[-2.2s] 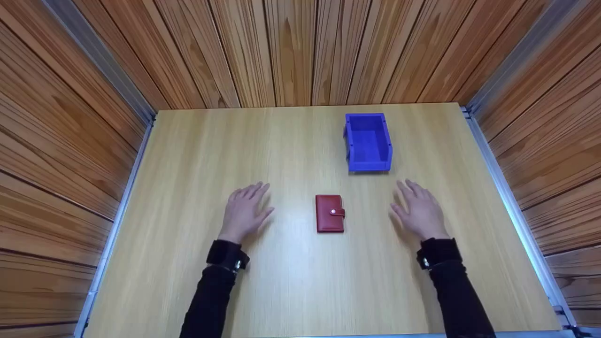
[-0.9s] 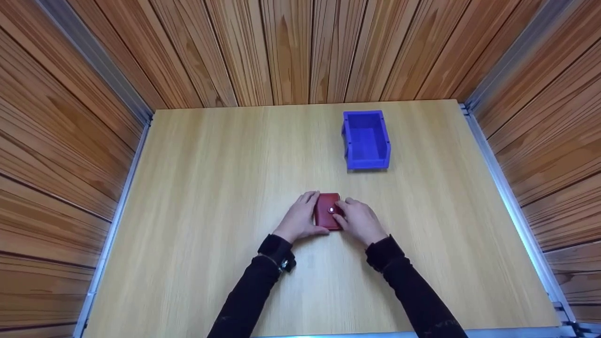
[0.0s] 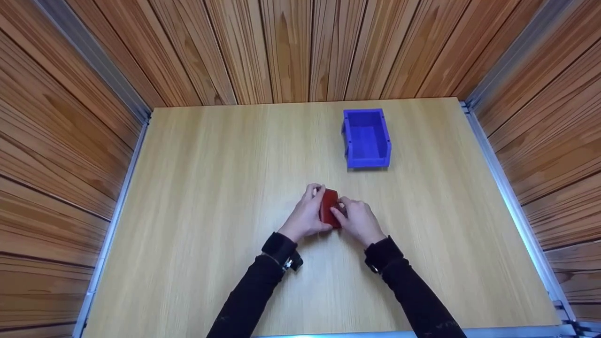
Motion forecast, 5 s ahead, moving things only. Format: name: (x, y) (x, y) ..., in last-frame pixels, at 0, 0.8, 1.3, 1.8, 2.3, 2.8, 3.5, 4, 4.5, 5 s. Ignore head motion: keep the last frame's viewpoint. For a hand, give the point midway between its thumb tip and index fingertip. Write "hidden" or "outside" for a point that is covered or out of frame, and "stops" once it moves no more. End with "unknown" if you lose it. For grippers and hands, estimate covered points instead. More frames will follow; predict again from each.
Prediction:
red leather card wallet: (330, 208) (330, 207) (329, 207) (330, 210) (326, 210) (327, 208) (321, 211) (311, 210) stops
left hand: (332, 206) (334, 206) (334, 207) (331, 208) (325, 209) (337, 209) (322, 196) (295, 199) stops
right hand: (339, 209) (339, 210) (339, 208) (359, 212) (359, 211) (359, 212) (360, 212) (360, 211) (360, 211) (357, 201)

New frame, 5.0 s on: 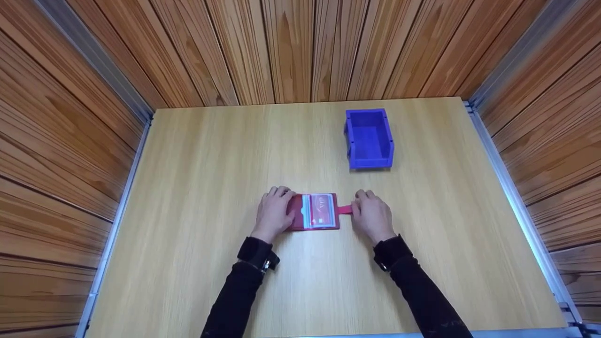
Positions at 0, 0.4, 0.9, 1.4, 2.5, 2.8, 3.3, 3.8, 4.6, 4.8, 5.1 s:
red VIP card: (321, 210) (321, 210) (321, 210) (320, 211) (286, 196) (285, 197) (292, 191) (314, 190) (340, 178) (349, 172) (366, 156)
left hand: (299, 202) (307, 208) (312, 209) (313, 210) (284, 196) (282, 196) (288, 190) (310, 189) (307, 212) stops
right hand: (359, 202) (340, 206) (333, 212) (333, 211) (332, 211) (332, 212) (333, 211) (332, 195) (350, 184) (359, 179) (378, 161)

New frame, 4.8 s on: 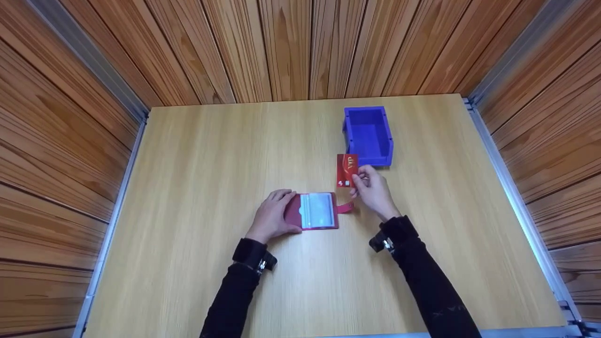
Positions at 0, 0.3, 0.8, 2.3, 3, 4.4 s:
red VIP card: (347, 171) (365, 155) (376, 147) (361, 149) stops
right hand: (358, 177) (378, 159) (385, 149) (374, 157) (372, 156) (332, 210)

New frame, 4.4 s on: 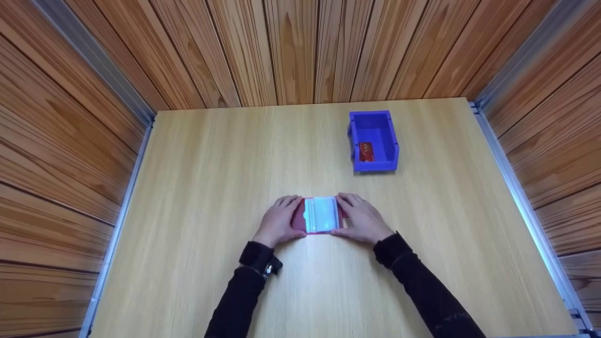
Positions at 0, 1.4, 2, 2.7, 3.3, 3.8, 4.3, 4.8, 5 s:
left hand: (308, 216) (308, 216) (307, 215) (307, 218) (305, 218) (308, 213) (318, 213) stops
right hand: (337, 214) (328, 215) (326, 200) (318, 218) (334, 214) stops

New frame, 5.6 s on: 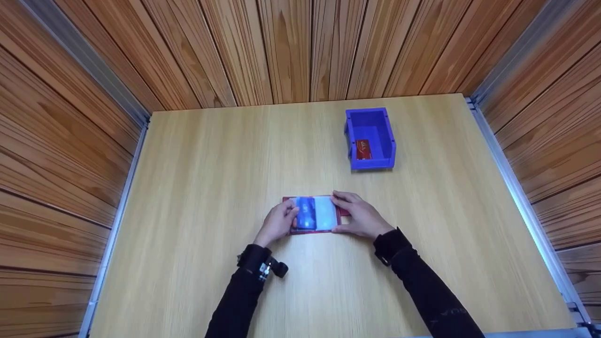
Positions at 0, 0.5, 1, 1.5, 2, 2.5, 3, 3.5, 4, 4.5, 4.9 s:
blue VIP card: (305, 213) (295, 208) (297, 207) (310, 206) (322, 199) (341, 176) (376, 144) (373, 146) (373, 148) (371, 149) (368, 150)
right hand: (336, 214) (336, 214) (336, 213) (324, 209) (333, 203) (352, 184) (387, 150) (385, 149) (382, 153) (379, 159) (380, 163)

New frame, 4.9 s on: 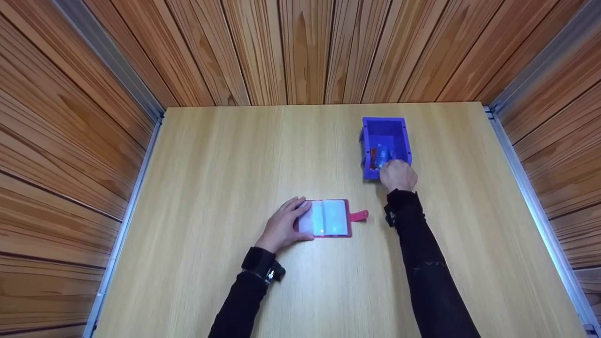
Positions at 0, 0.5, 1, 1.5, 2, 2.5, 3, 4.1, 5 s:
right hand: (393, 170) (392, 162) (356, 202) (343, 219) (344, 219) (341, 218) (338, 221) (328, 219) (345, 217)

